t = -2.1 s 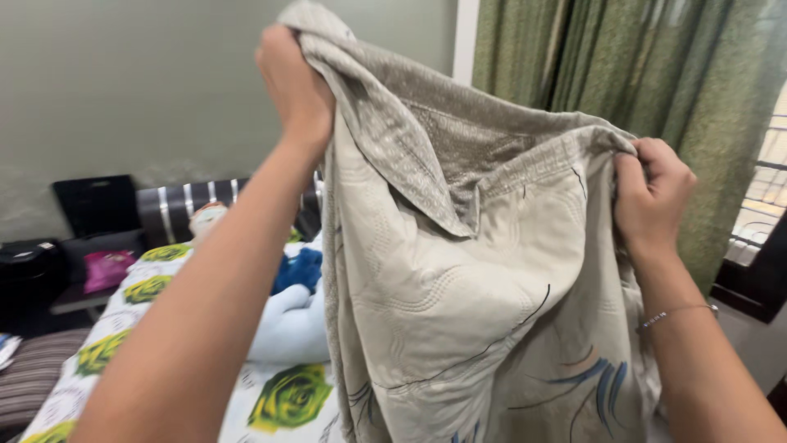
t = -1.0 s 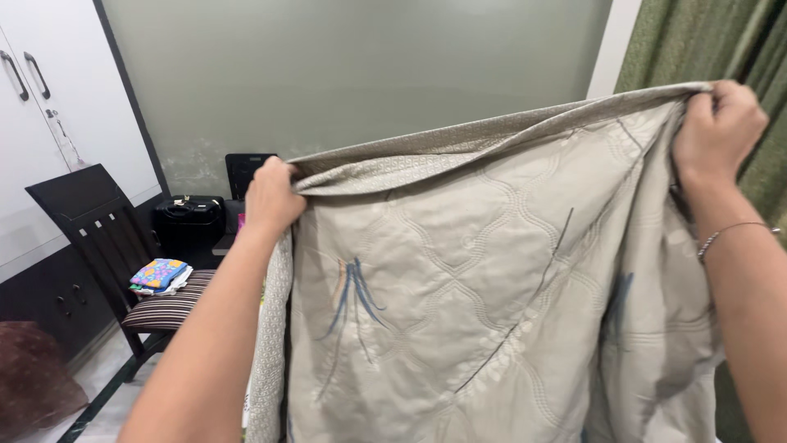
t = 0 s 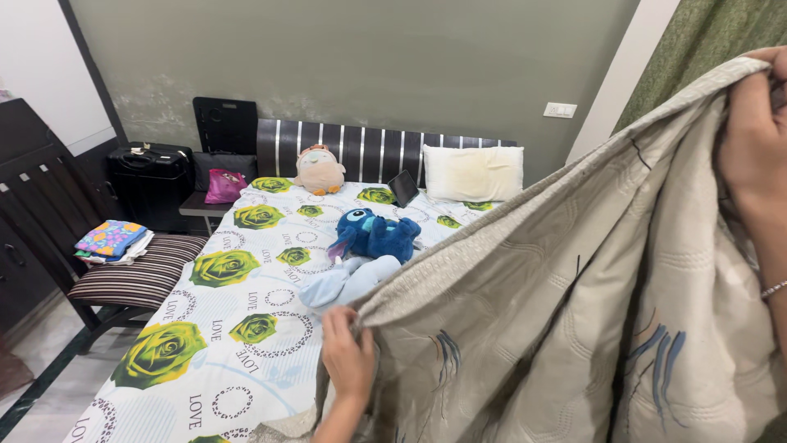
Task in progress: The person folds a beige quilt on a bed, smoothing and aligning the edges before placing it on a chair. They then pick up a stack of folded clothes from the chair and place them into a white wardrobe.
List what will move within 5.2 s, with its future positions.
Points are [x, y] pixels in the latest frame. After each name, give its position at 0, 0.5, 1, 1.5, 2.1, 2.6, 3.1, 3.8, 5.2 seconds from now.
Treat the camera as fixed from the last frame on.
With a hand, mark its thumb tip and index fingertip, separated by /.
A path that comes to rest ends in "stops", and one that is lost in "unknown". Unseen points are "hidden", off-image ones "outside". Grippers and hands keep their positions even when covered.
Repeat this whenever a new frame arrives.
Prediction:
beige quilt: [590, 308] [600, 319] [616, 337] [573, 339] [551, 333] [498, 288] [457, 279] [370, 429] [377, 422]
left hand: [364, 328]/[351, 311] [400, 355]/[397, 354] [432, 413]/[426, 403] [401, 386]/[395, 368] [340, 342]/[339, 339] [240, 198]/[236, 199] [244, 177]/[246, 174] [357, 359]/[360, 350] [355, 377]/[346, 360]
right hand: [752, 94]/[734, 91] [756, 102]/[739, 100] [745, 98]/[730, 102] [710, 83]/[696, 81] [706, 86]/[702, 93] [695, 70]/[687, 67] [646, 110]/[641, 107] [382, 380]/[378, 331] [391, 321]/[398, 310]

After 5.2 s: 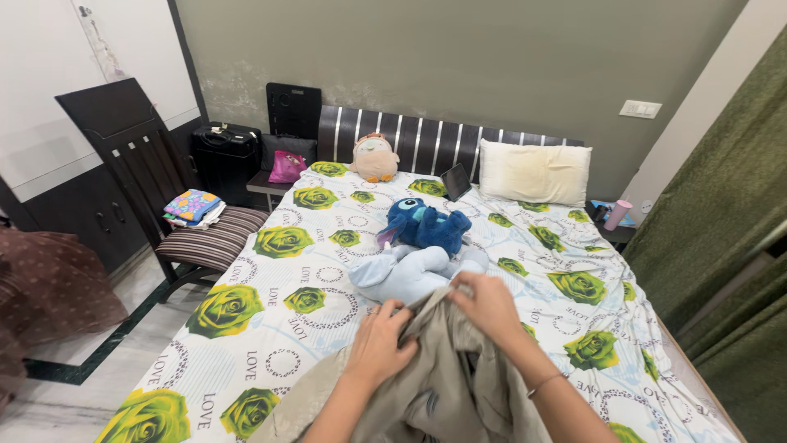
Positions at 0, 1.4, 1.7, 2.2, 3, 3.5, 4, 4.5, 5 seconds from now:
beige quilt: [430, 381] [477, 358] [459, 346] [481, 376] [453, 382] [468, 419] [452, 414] [407, 382] [413, 377]
left hand: [413, 339]/[405, 324] [364, 322]/[357, 318] [335, 279]/[326, 275] [373, 353]/[376, 346] [348, 332]/[350, 320] outside [337, 376]/[331, 371] [351, 295]/[362, 303] [335, 287]/[356, 293]
right hand: [450, 294]/[456, 285] [543, 235]/[554, 229] [548, 234]/[559, 230] [568, 256]/[579, 256] [557, 292]/[570, 295] [533, 313]/[544, 312] [547, 308]/[559, 305] [434, 323]/[441, 311] [379, 376]/[394, 356]

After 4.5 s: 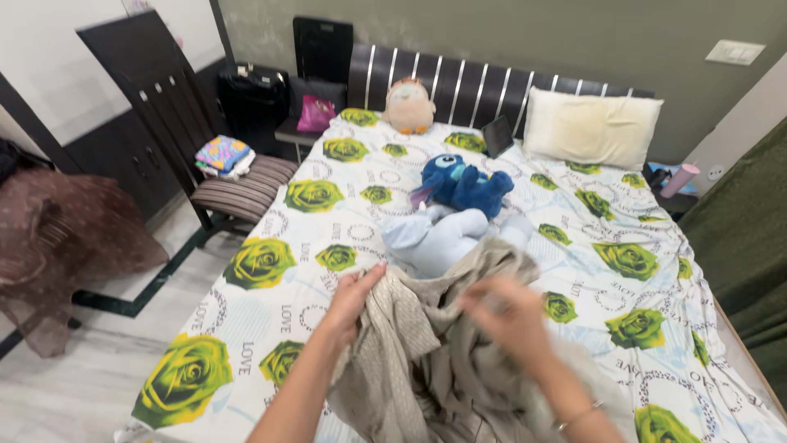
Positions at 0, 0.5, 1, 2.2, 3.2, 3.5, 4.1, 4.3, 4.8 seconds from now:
beige quilt: [437, 357] [441, 351] [433, 360] [402, 353] [419, 342] [429, 364] [436, 340] [423, 335] [417, 359]
left hand: [381, 267]/[391, 275] [364, 257]/[385, 264] [361, 246]/[376, 251] [359, 282]/[356, 275] [375, 244]/[388, 215] [416, 267]/[425, 241] [339, 286]/[336, 273] [338, 259]/[332, 262] [401, 261]/[400, 261]
right hand: [469, 303]/[477, 290] [407, 347]/[421, 328] [428, 326]/[430, 319] [429, 340]/[435, 307] [475, 268]/[478, 232] [446, 274]/[441, 249] [504, 254]/[497, 232] [499, 259]/[497, 239] [415, 303]/[411, 284]

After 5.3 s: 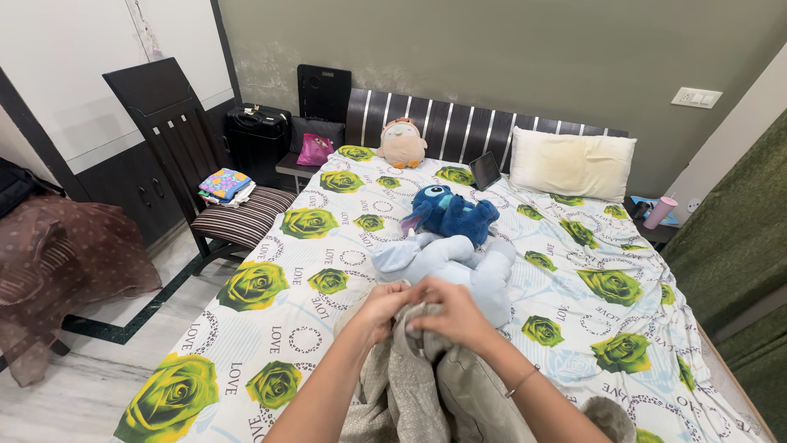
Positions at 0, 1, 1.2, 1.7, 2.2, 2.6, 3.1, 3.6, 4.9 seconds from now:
beige quilt: [424, 381] [451, 380] [442, 382] [475, 364] [420, 336] [400, 360] [356, 380] [344, 398] [356, 410]
left hand: [421, 286]/[420, 293] [280, 278]/[277, 270] [256, 280]/[251, 273] [212, 168]/[204, 171] [194, 155]/[171, 156] [202, 235]/[179, 252] [333, 293]/[322, 305] [358, 345]/[359, 316] [415, 422]/[399, 408]
right hand: [414, 324]/[417, 308] [571, 347]/[564, 316] [644, 385]/[599, 337] [715, 218]/[699, 205] [663, 130]/[685, 136] [584, 236]/[582, 240] [374, 317]/[380, 308] [369, 334]/[372, 323] [406, 410]/[409, 403]

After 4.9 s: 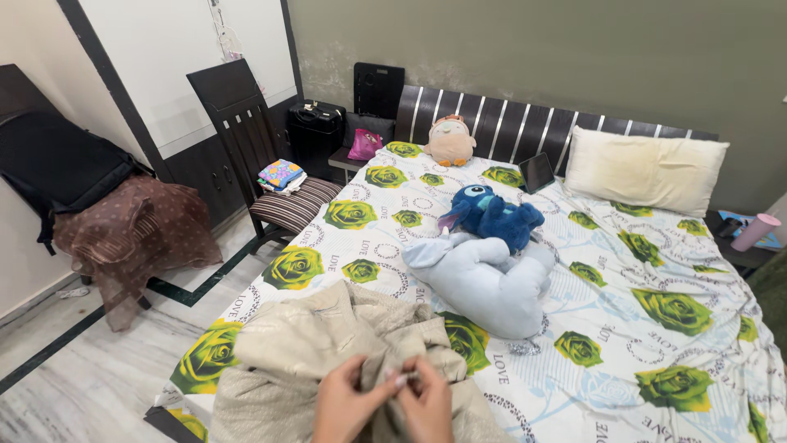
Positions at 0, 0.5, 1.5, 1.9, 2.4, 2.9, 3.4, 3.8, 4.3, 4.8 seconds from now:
beige quilt: [344, 363] [332, 381] outside outside outside outside outside outside outside [334, 394]
left hand: [392, 381]/[383, 368] [345, 407]/[339, 382] [140, 339]/[155, 329] [224, 309]/[259, 307] outside outside outside [200, 115]/[234, 109] [82, 101]/[98, 96] outside
right hand: [392, 374]/[396, 369] [390, 372]/[377, 350] [251, 363]/[265, 377] outside unknown

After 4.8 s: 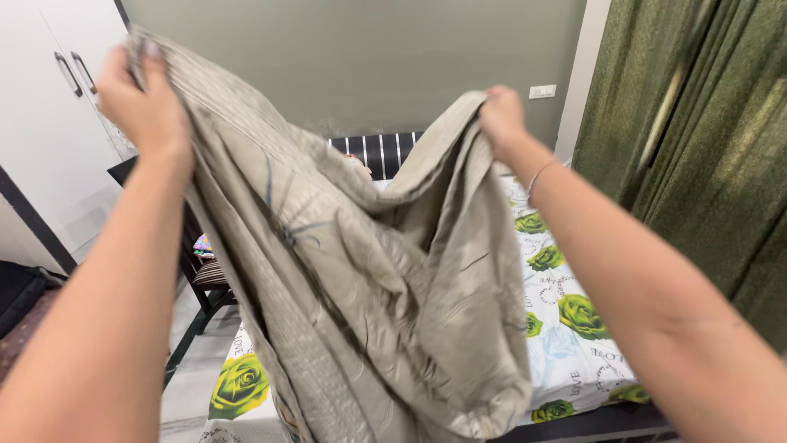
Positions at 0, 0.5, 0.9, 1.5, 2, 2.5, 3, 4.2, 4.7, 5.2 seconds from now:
beige quilt: [369, 283] [390, 219] [373, 246] [408, 303] [409, 311] [398, 311] [394, 296] [383, 301] [383, 305] [371, 309]
left hand: [152, 50]/[152, 60] outside [297, 89]/[290, 85] [398, 228]/[391, 225] [389, 229]/[381, 222] [361, 229]/[350, 222] [234, 187]/[222, 199] [197, 235]/[202, 244] [253, 216]/[234, 222] [352, 225]/[347, 236]
right hand: [488, 108]/[477, 103] [493, 22]/[488, 14] [443, 118]/[438, 115] [428, 253]/[432, 240] [485, 281]/[486, 278] [483, 281]/[487, 274] [616, 215]/[604, 217] [597, 199]/[586, 206] [530, 196]/[538, 206] [361, 222]/[363, 233]

